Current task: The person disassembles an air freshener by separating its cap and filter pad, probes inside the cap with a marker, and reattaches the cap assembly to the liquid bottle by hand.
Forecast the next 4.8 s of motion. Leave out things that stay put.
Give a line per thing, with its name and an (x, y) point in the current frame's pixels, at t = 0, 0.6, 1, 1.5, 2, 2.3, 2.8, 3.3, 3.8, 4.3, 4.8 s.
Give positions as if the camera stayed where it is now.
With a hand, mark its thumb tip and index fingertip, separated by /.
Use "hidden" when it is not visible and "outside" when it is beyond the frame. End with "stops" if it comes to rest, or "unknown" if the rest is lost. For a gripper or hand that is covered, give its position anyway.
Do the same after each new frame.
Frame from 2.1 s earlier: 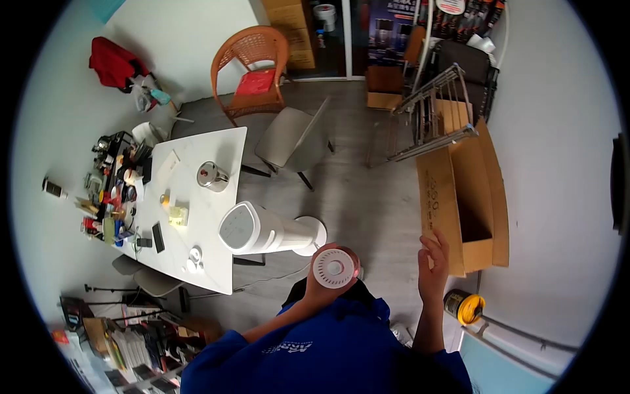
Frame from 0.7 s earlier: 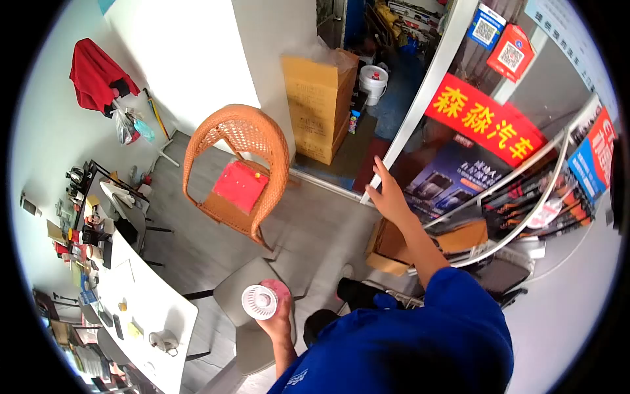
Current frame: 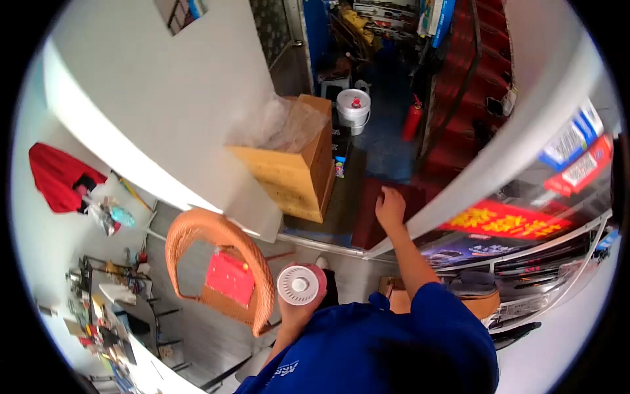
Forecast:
pink air freshener bottle with white slotted top: (301, 285) (352, 145) (376, 71) (365, 59) (356, 29) (347, 33) (347, 10) (349, 6) (352, 7) (357, 11) (367, 19)
black pen-shaped utility knife: hidden hidden hidden hidden hidden hidden hidden hidden outside outside (347, 9)
left hand: (326, 293)/(297, 266) (364, 156)/(356, 137) (391, 79)/(384, 71) (376, 64)/(368, 59) (365, 29)/(359, 28) (353, 33)/(346, 31) (347, 11)/(342, 9) (347, 7)/(342, 5) (350, 8)/(345, 7) (358, 10)/(354, 12) (368, 16)/(364, 20)
right hand: (376, 198)/(380, 188) (415, 206)/(417, 209) (401, 114)/(399, 113) (396, 55)/(395, 54) outside outside outside outside outside outside (346, 12)/(344, 13)

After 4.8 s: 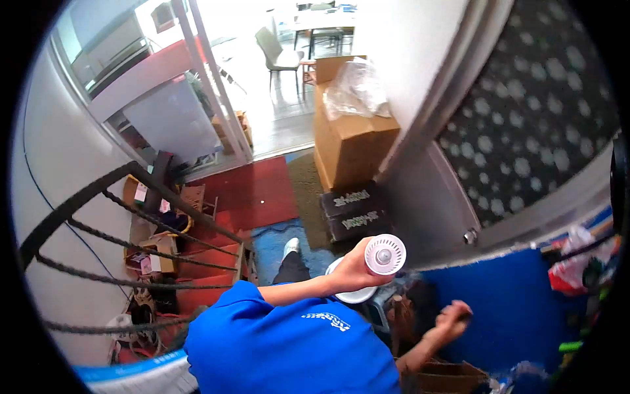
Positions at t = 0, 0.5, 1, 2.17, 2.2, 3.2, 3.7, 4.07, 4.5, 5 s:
pink air freshener bottle with white slotted top: (383, 256) (274, 116) (267, 75) (275, 9) (273, 10) (248, 9) (241, 13) (231, 18) (223, 23) (218, 27)
black pen-shaped utility knife: (463, 317) (286, 157) (262, 91) (272, 16) (271, 16) (254, 13) (249, 16) (239, 21) (232, 25) (228, 28)
sliding glass door with red banner: (143, 79) (143, 79) (143, 79) (153, 97) (154, 96) (211, 55) (224, 47) (229, 44) (231, 44) (240, 38)
left hand: (390, 278)/(386, 242) (279, 126)/(272, 109) (255, 74)/(249, 67) (220, 86)/(218, 90) (220, 86)/(219, 90) (276, 80)/(281, 83) (284, 76)/(288, 80) (280, 75)/(284, 79) stops
right hand: (457, 304)/(458, 302) (285, 138)/(289, 134) (276, 71)/(264, 78) (280, 8)/(272, 12) (278, 9)/(270, 13) (254, 7)/(247, 12) (247, 9)/(239, 16) (237, 14)/(229, 23) (230, 19)/(225, 26) (224, 23)/(220, 30)

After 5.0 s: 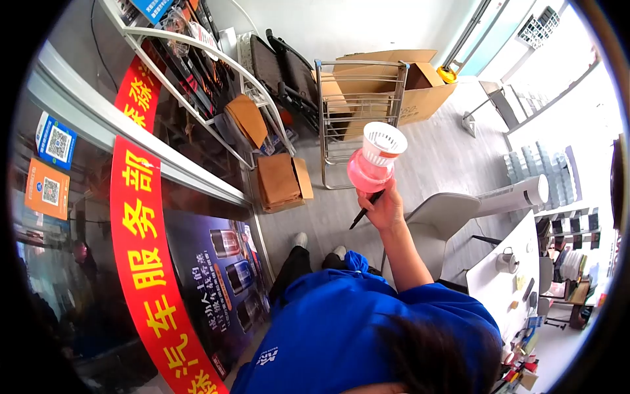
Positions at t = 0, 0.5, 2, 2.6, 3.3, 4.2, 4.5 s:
pink air freshener bottle with white slotted top: (376, 160) (404, 145) (524, 97) (545, 121) (567, 160) (577, 200) (580, 204)
black pen-shaped utility knife: (365, 210) (401, 190) (535, 145) (553, 151) (572, 173) (585, 203) (587, 206)
sliding glass door with red banner: (162, 320) (447, 346) stops
left hand: (279, 315)/(277, 315) (276, 300)/(272, 298) (530, 105)/(522, 98) (547, 126)/(545, 122) (565, 160)/(569, 162) (576, 198)/(577, 202) (580, 201)/(579, 207)
right hand: (399, 179)/(369, 169) (425, 162)/(399, 159) (539, 146)/(535, 145) (552, 149)/(551, 147) (573, 170)/(571, 173) (585, 202)/(585, 206) (587, 205)/(588, 208)

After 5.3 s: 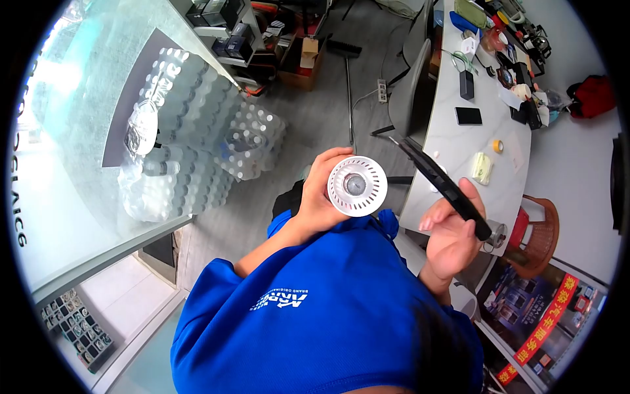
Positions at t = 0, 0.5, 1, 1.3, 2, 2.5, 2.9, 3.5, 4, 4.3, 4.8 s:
black pen-shaped utility knife: (444, 187) (423, 223) (416, 229) (429, 235) (422, 236) (422, 233) (427, 236) (430, 244) (432, 239) (433, 245) (430, 238)
right hand: (477, 222)/(463, 176) (438, 241)/(431, 216) (415, 241)/(416, 225) (443, 265)/(438, 238) (421, 251)/(421, 232) (429, 252)/(427, 233) (433, 256)/(433, 236) (435, 264)/(433, 244) (435, 254)/(436, 237) (431, 261)/(431, 243) (434, 260)/(435, 239)

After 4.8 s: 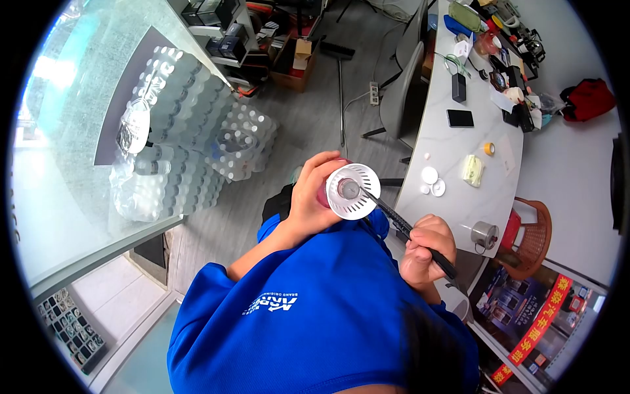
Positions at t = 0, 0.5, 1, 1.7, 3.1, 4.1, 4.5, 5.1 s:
pink air freshener bottle with white slotted top: (348, 190) (353, 191) (356, 191) (357, 190) (347, 184) (354, 194) (356, 197) (380, 184)
black pen-shaped utility knife: (411, 233) (415, 235) (420, 238) (417, 234) (437, 222) (437, 217) stops
left hand: (355, 201)/(345, 164) (359, 201)/(349, 162) (362, 202)/(353, 163) (363, 202)/(353, 163) (366, 203)/(344, 161) (373, 211)/(346, 172) (376, 210)/(349, 171) (386, 202)/(378, 166)
right hand: (414, 255)/(416, 235) (416, 251)/(420, 235) (417, 248)/(417, 235) (411, 239)/(415, 226) (446, 222)/(435, 215) (427, 184)/(440, 176) (437, 174)/(437, 175) (439, 186)/(448, 183)

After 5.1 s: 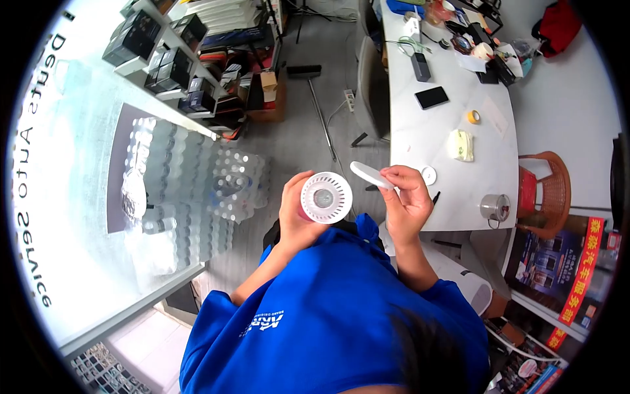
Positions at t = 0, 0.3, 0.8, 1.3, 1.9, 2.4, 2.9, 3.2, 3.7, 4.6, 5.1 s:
pink air freshener bottle with white slotted top: (325, 198) (310, 199) (300, 199) (301, 199) (305, 203) (296, 203) (297, 214) (308, 206) (322, 199) (310, 201) (310, 206)
round white filter pad: (371, 175) (327, 189) (303, 197) (298, 197) (305, 202) (293, 203) (292, 216) (309, 205) (333, 196) hidden hidden
round white plastic lid: (427, 175) (427, 175) (427, 175) (427, 175) (427, 175) (427, 175) (427, 174) (431, 160) (350, 191) (306, 197) (304, 203)
left hand: (337, 213)/(317, 182) (325, 211)/(301, 179) (315, 209)/(289, 179) (315, 210)/(289, 179) (319, 209)/(301, 185) (316, 216)/(290, 182) (319, 223)/(288, 190) (325, 217)/(298, 185) (330, 209)/(311, 178) (321, 211)/(298, 179) (319, 217)/(299, 183)
right hand: (380, 184)/(388, 178) (340, 200)/(343, 193) (317, 209)/(315, 207) (307, 230)/(303, 212) (306, 228)/(298, 205) (422, 174)/(440, 161) (420, 181)/(434, 167) (425, 166)/(442, 152) (360, 210)/(335, 167) (313, 222)/(284, 178) (297, 219)/(276, 187)

